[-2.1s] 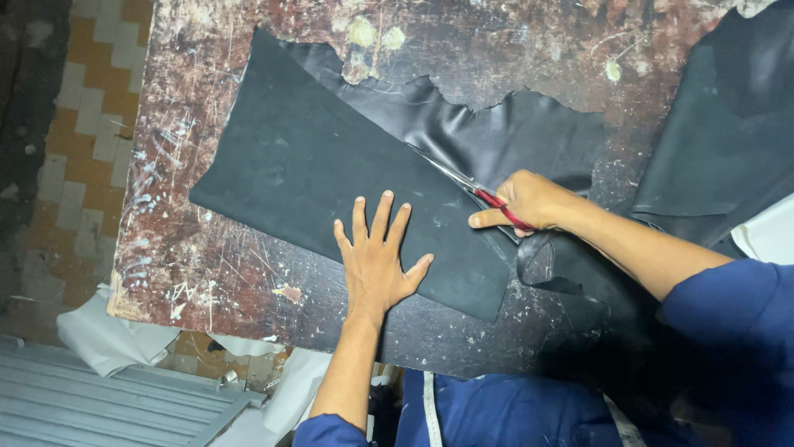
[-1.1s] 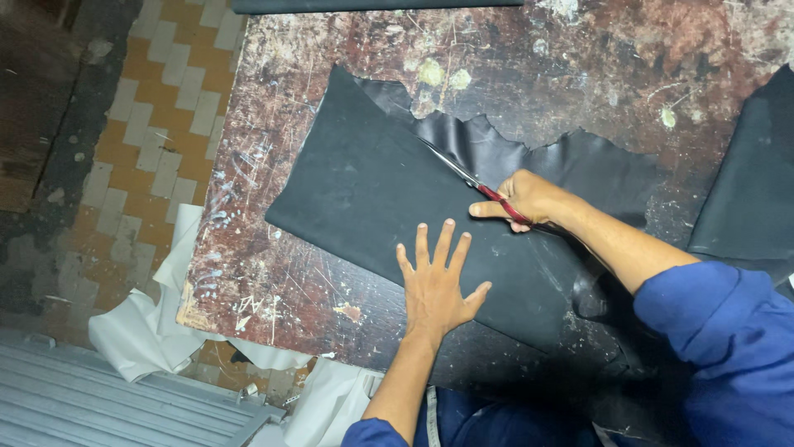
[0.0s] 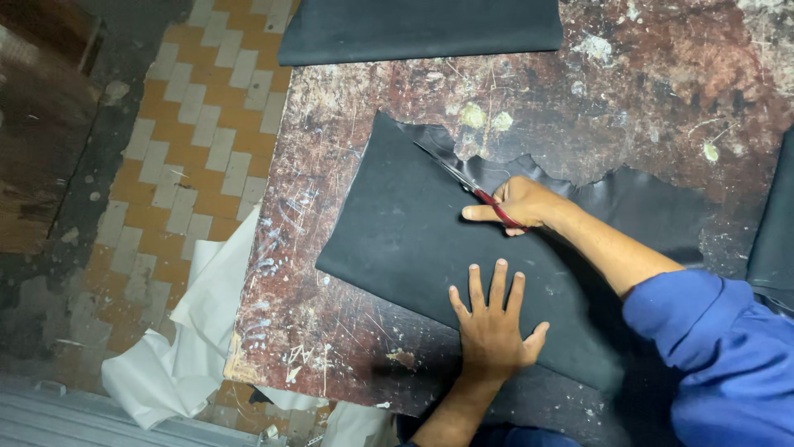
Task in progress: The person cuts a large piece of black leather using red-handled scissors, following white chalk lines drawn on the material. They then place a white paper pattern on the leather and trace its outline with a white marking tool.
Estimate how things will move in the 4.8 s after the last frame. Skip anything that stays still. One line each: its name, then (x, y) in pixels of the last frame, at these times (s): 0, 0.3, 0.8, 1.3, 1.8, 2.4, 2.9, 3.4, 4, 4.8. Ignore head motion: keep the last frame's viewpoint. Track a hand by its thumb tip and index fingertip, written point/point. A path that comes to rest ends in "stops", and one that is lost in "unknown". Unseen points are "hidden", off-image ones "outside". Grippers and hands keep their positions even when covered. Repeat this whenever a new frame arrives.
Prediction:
red-handled scissors: (475, 190) (461, 182) (440, 166) (517, 138) (617, 368) (628, 358) (632, 376) (661, 391) (650, 400) (650, 400)
folded matte leather panel: (447, 248) (446, 246) (441, 243) (450, 233) (462, 254) (447, 256) (380, 102) outside outside outside
narrow black leather offcut: (602, 205) (602, 205) (602, 205) (602, 205) (602, 205) (602, 205) (602, 205) (602, 205) (631, 234) (658, 358)
irregular medium black leather piece: (777, 223) (777, 223) (777, 223) (777, 223) (777, 223) (777, 223) (777, 223) (777, 223) outside (519, 237)
left hand: (543, 330)/(518, 276) (543, 331)/(518, 275) (544, 331)/(516, 275) (539, 322)/(517, 274) (388, 260)/(318, 237) (455, 297)/(433, 268) (501, 85)/(504, 72) outside (594, 242)/(594, 218) (466, 343)/(457, 323)
right hand: (464, 214)/(505, 220) (445, 204)/(485, 212) (423, 189)/(464, 198) (495, 171)/(517, 197) (590, 390)/(628, 410) (609, 392)/(640, 406) (642, 431)/(652, 417) (694, 415)/(696, 403) outside (650, 320)/(648, 294)

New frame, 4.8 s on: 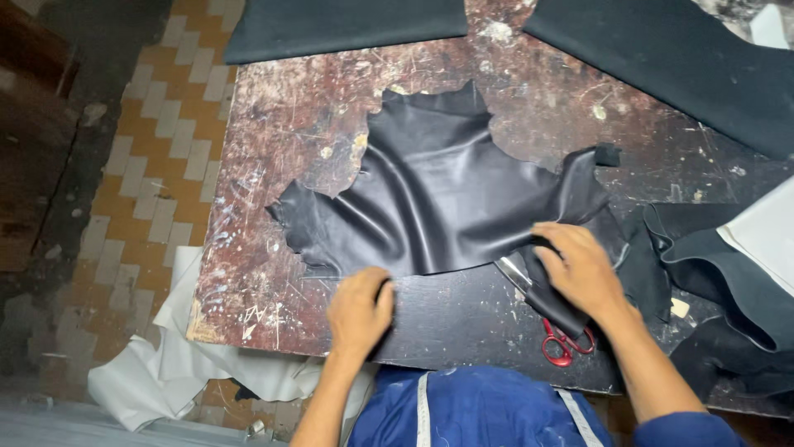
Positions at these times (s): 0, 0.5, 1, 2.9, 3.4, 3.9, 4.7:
irregular medium black leather piece: (440, 199) (434, 205) (377, 208) (377, 144) stops
curved white paper pattern: hidden hidden hidden hidden (769, 175) (423, 245) (390, 209)
left hand: (390, 287)/(384, 272) (293, 229)/(280, 234) (387, 230)/(350, 194) (435, 220)/(389, 189) (517, 358)/(535, 327) (378, 254)/(381, 248) (242, 216)/(242, 213)
right hand: (535, 250)/(532, 228) (560, 198)/(592, 166) (590, 228)/(602, 218) unknown

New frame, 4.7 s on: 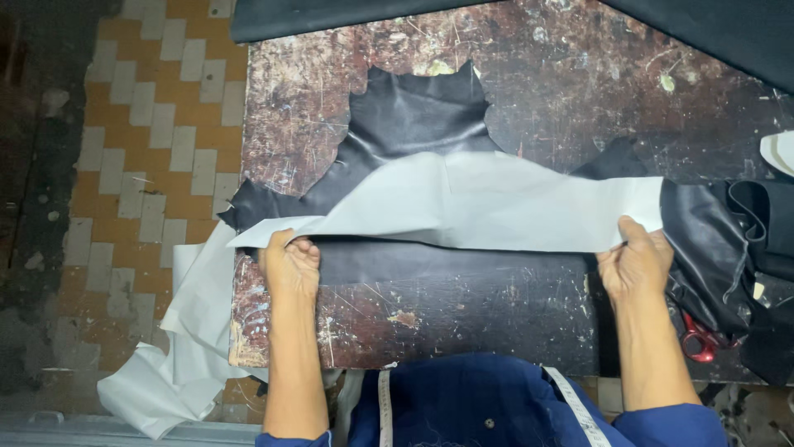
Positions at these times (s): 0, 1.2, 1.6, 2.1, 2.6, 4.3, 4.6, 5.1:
irregular medium black leather piece: (416, 139) (416, 139) (416, 139) (416, 139) (416, 139) (728, 190) (743, 203) (743, 203)
curved white paper pattern: (447, 201) (438, 210) (439, 216) (419, 205) (456, 219) hidden (480, 208) (473, 241)
left hand: (288, 222)/(285, 218) (408, 245)/(382, 205) (456, 240)/(445, 198) (447, 248)/(440, 204) (462, 285)/(461, 224) unknown
right hand: (622, 218)/(625, 197) (599, 233)/(634, 224) (603, 238)/(646, 224) (545, 290)/(548, 271) (662, 238)/(666, 232) outside outside unknown

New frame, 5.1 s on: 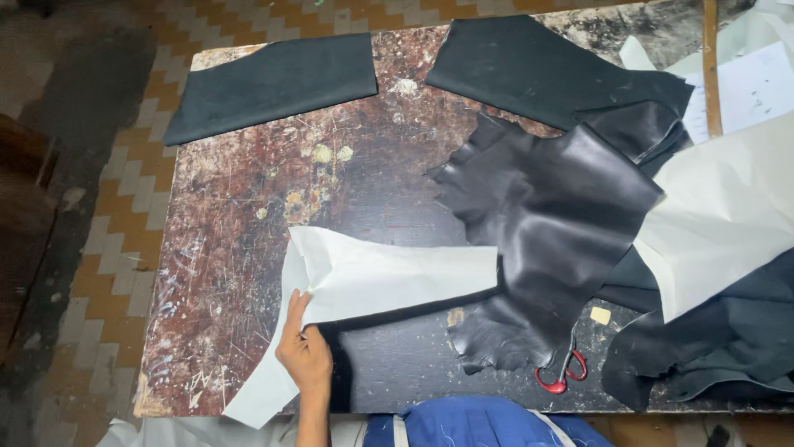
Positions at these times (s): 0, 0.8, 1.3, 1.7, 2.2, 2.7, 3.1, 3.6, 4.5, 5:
red-handled scissors: (562, 364) (562, 364) (562, 364) (562, 364) (562, 364) (562, 364) (562, 364) (542, 335) (588, 223) (588, 223)
irregular medium black leather piece: (552, 230) (552, 230) (552, 230) (552, 230) (552, 230) (632, 187) (684, 203) (691, 232) stops
large black leather hide: (661, 268) (310, 223) (407, 251) (407, 251) (407, 251) (407, 251) (407, 251) (407, 251) (279, 242) (227, 271)
curved white paper pattern: (335, 288) (101, 285) (205, 281) (294, 191) (382, 140) (362, 119) (487, 37) (580, 171) stops
left hand: (307, 325)/(305, 292) (148, 347)/(137, 332) (141, 338)/(129, 325) (258, 231)/(257, 193) (369, 192)/(370, 149) (375, 178)/(358, 124) (613, 118)/(650, 86) (610, 291)/(623, 279) (204, 354)/(179, 326) (144, 311)/(140, 305)

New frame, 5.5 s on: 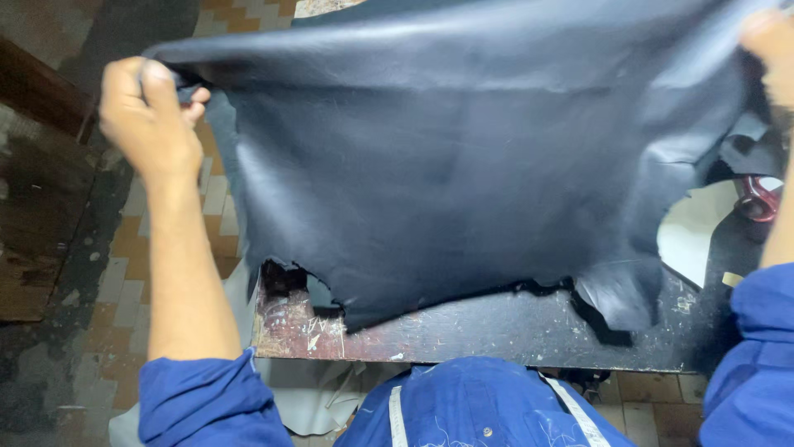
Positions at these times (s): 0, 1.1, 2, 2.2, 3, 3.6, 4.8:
large black leather hide: (465, 174) (457, 222) (441, 48) (498, 89) (468, 225) (466, 238) (476, 274)
left hand: (151, 54)/(161, 58) (294, 238)/(304, 234) unknown
right hand: (700, 49)/outside (569, 254)/(603, 243) outside outside (604, 342)/(626, 312) (621, 364)/(637, 361) (597, 181)/(633, 152)

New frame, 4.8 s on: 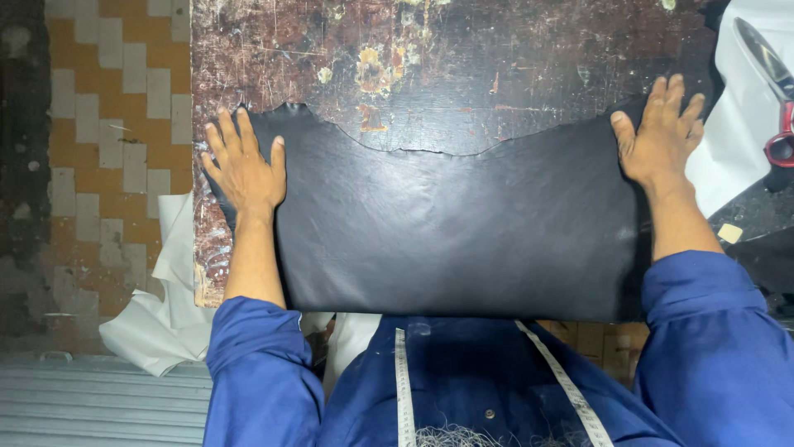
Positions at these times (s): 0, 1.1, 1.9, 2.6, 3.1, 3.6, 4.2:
large black leather hide: (447, 223) (460, 201) (439, 186) (422, 187) (424, 196) (427, 186) (427, 186)
curved white paper pattern: (751, 112) (751, 112) (751, 112) (751, 112) (751, 112) (751, 112) outside
left hand: (286, 125)/(236, 85) (322, 88)/(268, 39) (292, 248)/(250, 221) (426, 317)/(397, 278) (420, 326)/(402, 277) (423, 327)/(403, 278) (419, 336)/(410, 286)
right hand: (607, 105)/(661, 67) (588, 81)/(621, 49) (548, 221)/(582, 180) (596, 326)/(622, 313) (585, 318)/(596, 311) (629, 320)/(634, 322) (675, 199)/(676, 180)

